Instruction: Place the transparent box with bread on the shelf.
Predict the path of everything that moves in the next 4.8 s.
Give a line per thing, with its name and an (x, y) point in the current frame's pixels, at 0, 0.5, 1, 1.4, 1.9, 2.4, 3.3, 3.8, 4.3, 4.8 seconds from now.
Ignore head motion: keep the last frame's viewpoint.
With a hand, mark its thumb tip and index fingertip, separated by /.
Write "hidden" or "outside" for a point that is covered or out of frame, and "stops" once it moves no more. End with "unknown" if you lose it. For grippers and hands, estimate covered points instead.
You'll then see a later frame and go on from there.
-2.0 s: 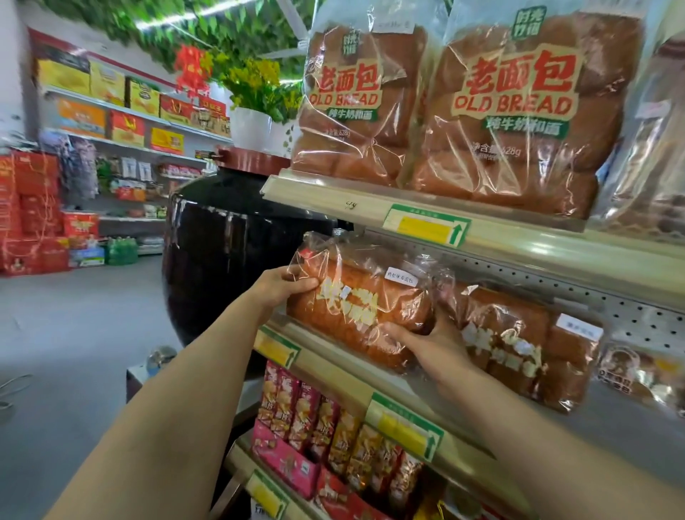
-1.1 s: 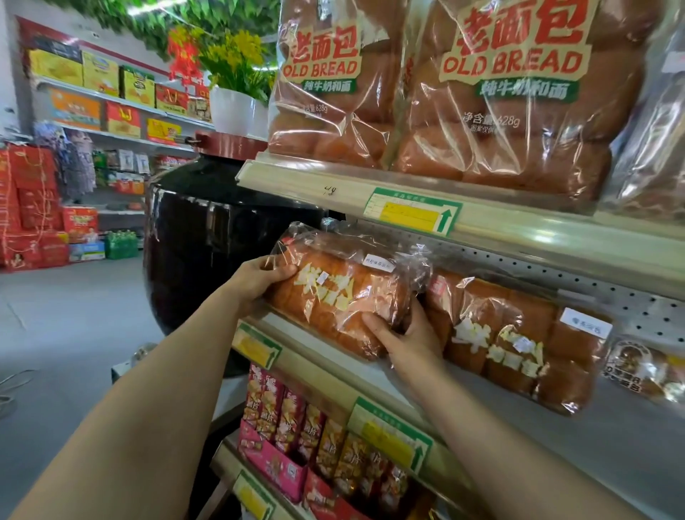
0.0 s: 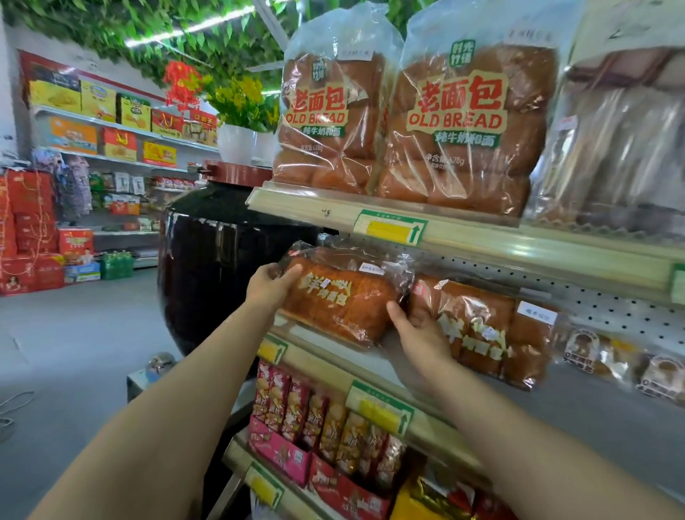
left hand: (300, 266)/(277, 267) (466, 346)/(457, 358) outside unknown
right hand: (390, 299)/(404, 307) (564, 354)/(552, 370) outside unknown

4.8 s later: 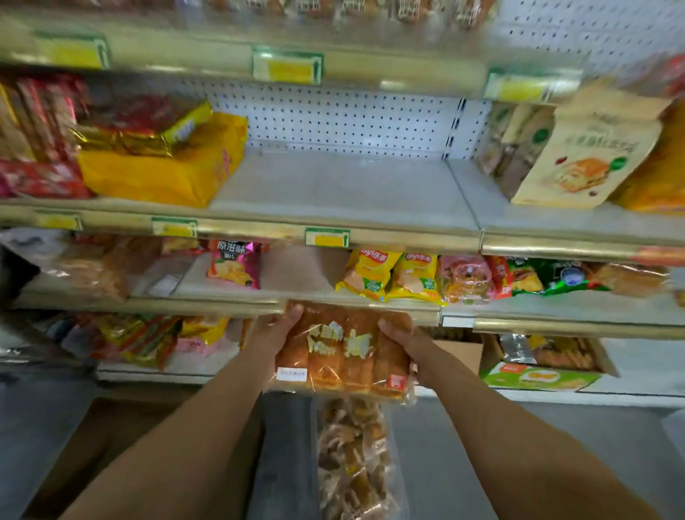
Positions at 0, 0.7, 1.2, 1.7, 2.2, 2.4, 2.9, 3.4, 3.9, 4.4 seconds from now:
large bread loaf in clear wrapper: (342, 348) (358, 154) (316, 52) outside (310, 67) (318, 60) outside outside outside outside
left hand: (309, 306)/(297, 317) (303, 128)/(303, 139) outside/(236, 58) outside/(261, 29) outside/(293, 49) outside/(304, 45) outside outside outside outside
right hand: (373, 327)/(380, 330) (417, 90)/(427, 109) outside/(456, 5) outside (319, 38)/outside (330, 29)/outside outside outside outside outside

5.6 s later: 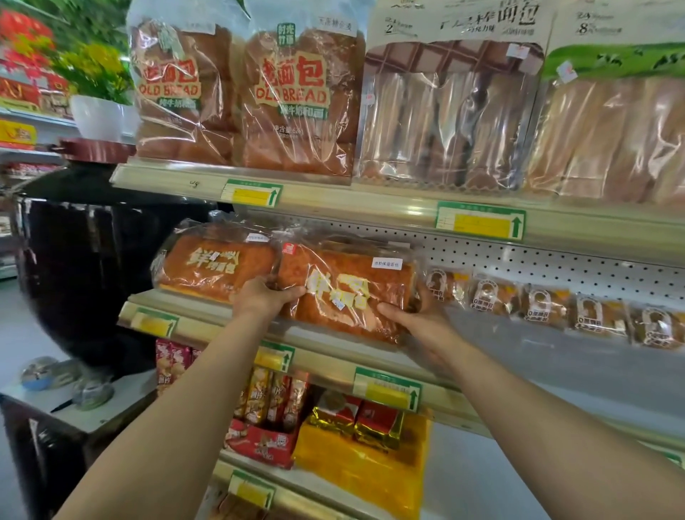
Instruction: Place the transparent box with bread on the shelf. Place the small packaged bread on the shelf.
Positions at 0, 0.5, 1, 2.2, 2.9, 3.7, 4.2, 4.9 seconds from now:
left hand: (310, 283)/(280, 280) (303, 283)/(263, 287) (429, 321)/(401, 318) outside outside outside outside outside
right hand: (380, 316)/(404, 275) (378, 311)/(394, 292) (498, 314)/(507, 314) outside outside outside outside outside

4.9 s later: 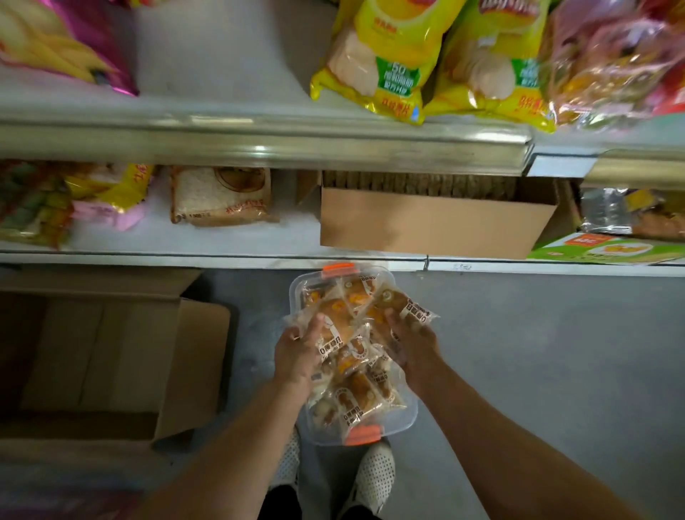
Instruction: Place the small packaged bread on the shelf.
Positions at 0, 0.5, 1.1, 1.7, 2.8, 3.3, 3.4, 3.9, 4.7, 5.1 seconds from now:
small wrapped bun: (324, 323) (299, 271) hidden hidden hidden hidden hidden hidden hidden hidden
small wrapped bun: (398, 315) (462, 238) hidden hidden hidden hidden hidden hidden hidden hidden
left hand: (320, 312)/(315, 329) (287, 255)/(268, 272) unknown
right hand: (381, 315)/(390, 319) (451, 259)/(454, 258) unknown

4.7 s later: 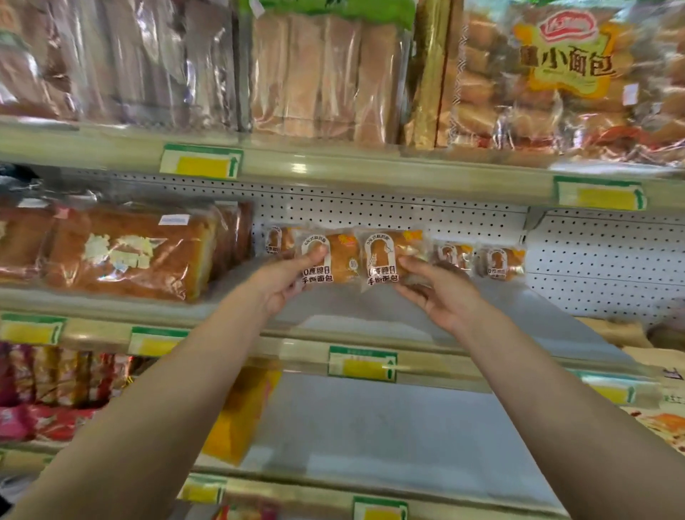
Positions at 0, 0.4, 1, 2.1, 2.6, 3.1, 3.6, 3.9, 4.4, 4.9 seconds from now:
small wrapped bun: (329, 257) (305, 235) (288, 242) (286, 247) (282, 246) stops
small wrapped bun: (392, 256) (358, 240) (335, 245) (328, 250) (323, 250) stops
left hand: (328, 245)/(307, 250) (306, 228)/(296, 229) (291, 233)/(273, 230) (287, 241)/(273, 238) (282, 242)/(270, 242) (283, 242)/(262, 241) (285, 238)/(256, 235) (304, 242)/(280, 248) (377, 274)/(346, 279) (489, 445)/(463, 442)
right hand: (399, 266)/(411, 257) (360, 243)/(382, 239) (329, 241)/(355, 237) (327, 249)/(349, 244) (324, 251)/(342, 254) (322, 253)/(339, 260) (329, 245)/(344, 252) (335, 242)/(355, 250) (409, 267)/(425, 268) (512, 440)/(516, 448)

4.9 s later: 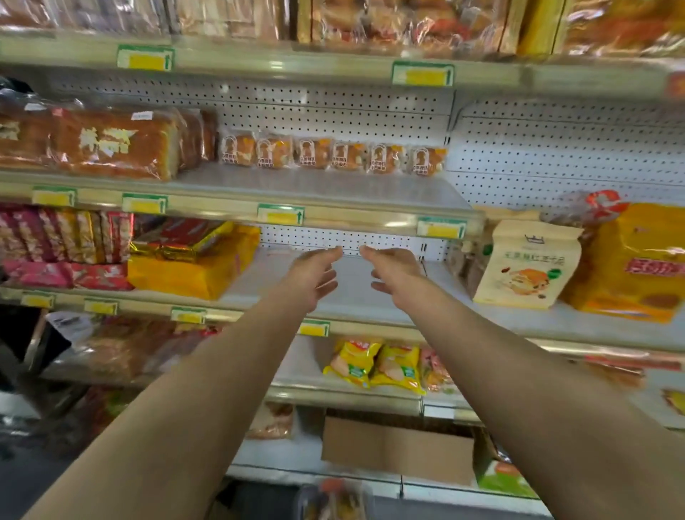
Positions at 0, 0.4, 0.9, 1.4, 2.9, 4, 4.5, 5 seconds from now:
small wrapped bun: hidden hidden hidden (343, 492) (349, 507) (313, 470) (310, 396) (313, 295)
small wrapped bun: hidden hidden hidden outside outside (369, 469) (365, 391) (382, 304)
left hand: (344, 250)/(336, 255) (352, 359)/(344, 364) (334, 471)/(332, 474) outside (348, 513)/outside (309, 460)/(310, 475) (313, 400)/(319, 399) (311, 316)/(302, 305)
right hand: (358, 246)/(369, 257) (367, 354)/(375, 374) (359, 472)/(364, 486) outside outside (363, 474)/(363, 478) (364, 391)/(364, 386) (378, 307)/(380, 308)

